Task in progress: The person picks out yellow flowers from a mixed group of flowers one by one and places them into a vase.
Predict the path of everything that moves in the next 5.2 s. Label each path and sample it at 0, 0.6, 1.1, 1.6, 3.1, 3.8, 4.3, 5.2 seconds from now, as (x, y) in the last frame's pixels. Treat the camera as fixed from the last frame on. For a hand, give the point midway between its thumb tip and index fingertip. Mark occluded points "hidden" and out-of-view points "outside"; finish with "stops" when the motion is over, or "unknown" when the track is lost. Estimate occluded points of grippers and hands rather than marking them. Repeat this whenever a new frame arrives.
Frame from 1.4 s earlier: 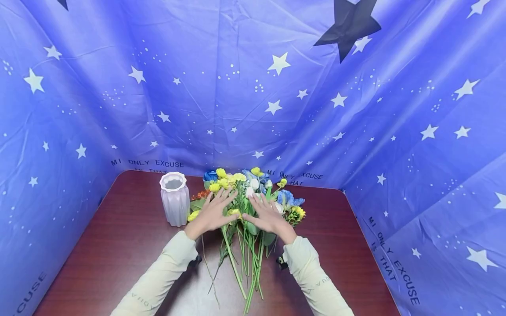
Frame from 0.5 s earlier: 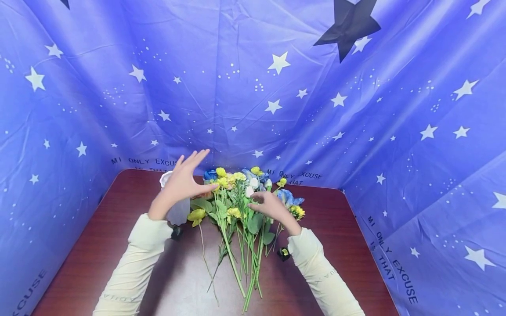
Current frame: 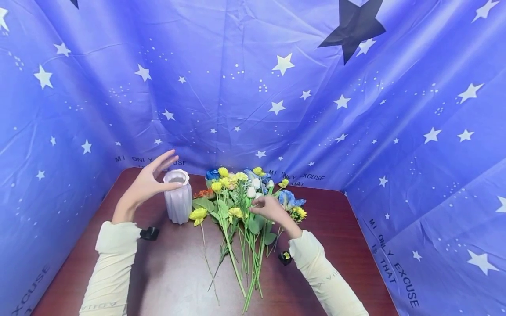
yellow carnation with leafy stem: (244, 193) (244, 193) (244, 193) (244, 193) (243, 194) (238, 183) (241, 158) (225, 122)
left hand: (183, 168) (172, 187) (174, 197) stops
right hand: (256, 208) (255, 214) (254, 217) (253, 221) (248, 221) (248, 211) (250, 188) (235, 165)

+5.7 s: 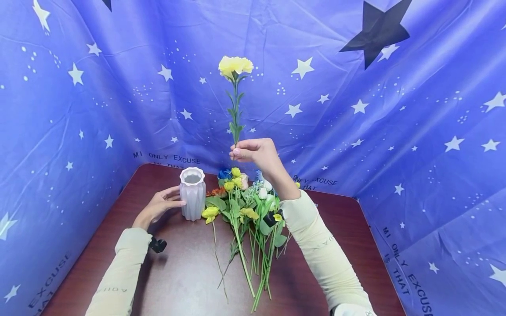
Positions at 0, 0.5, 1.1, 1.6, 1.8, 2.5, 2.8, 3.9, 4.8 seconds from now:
yellow carnation with leafy stem: (236, 99) (235, 82) (216, 98) (212, 106) (209, 109) (195, 125) (188, 128) (163, 140) (150, 158)
right hand: (238, 150) (229, 138) (213, 149) (210, 152) (209, 154) (200, 164) (195, 168) (190, 176) (191, 181)

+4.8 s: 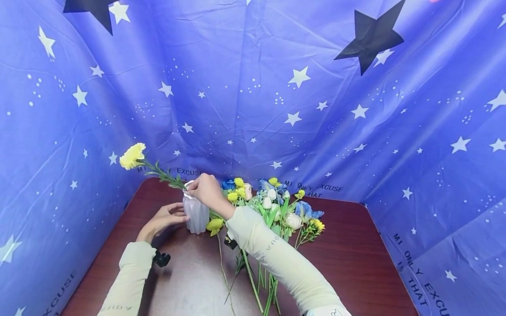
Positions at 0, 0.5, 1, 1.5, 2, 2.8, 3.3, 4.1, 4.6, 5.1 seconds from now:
right hand: (193, 192) (193, 191) (197, 188) (222, 178) (238, 199) (230, 246) (227, 259) (225, 266) stops

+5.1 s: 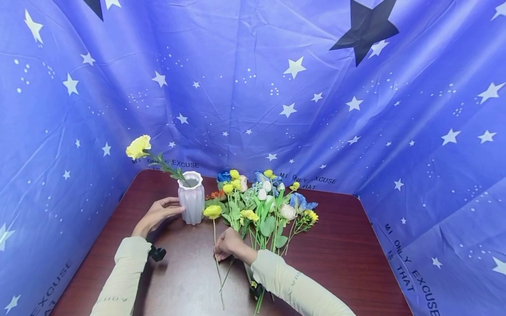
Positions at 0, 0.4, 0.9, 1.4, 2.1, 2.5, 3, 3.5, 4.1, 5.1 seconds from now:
yellow poppy with thin bare stem: (215, 243) (218, 234) (222, 220) (229, 206) (242, 174) (243, 161) (249, 145) (241, 140) (227, 141) (209, 147)
right hand: (221, 254) (223, 244) (227, 230) (233, 215) (244, 190) (242, 177) (242, 160) (234, 153) (222, 153) (207, 159)

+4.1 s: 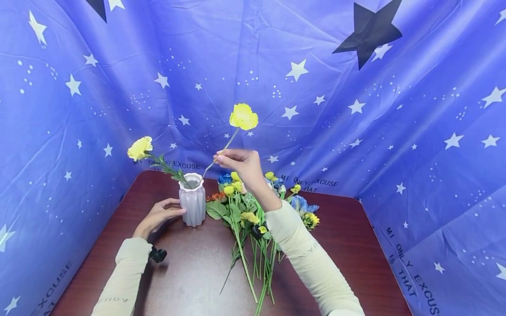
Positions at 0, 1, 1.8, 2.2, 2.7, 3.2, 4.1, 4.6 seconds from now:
yellow poppy with thin bare stem: (229, 143) (210, 148) (200, 157) (196, 159) (194, 160) (193, 162) (192, 161) (186, 173)
right hand: (224, 155) (209, 161) (200, 171) (198, 174) stops

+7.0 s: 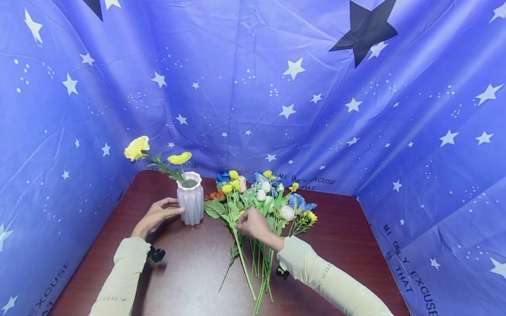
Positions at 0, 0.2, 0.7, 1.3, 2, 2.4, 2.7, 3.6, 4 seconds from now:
yellow multi-bloom sprig with thick stem: (234, 227) (234, 227) (234, 227) (232, 227) (232, 226) (233, 227) (232, 228) (230, 212) (229, 199)
right hand: (243, 228) (243, 236) (243, 244) (243, 246) (243, 242) (241, 239) (240, 239) (239, 221) (239, 208)

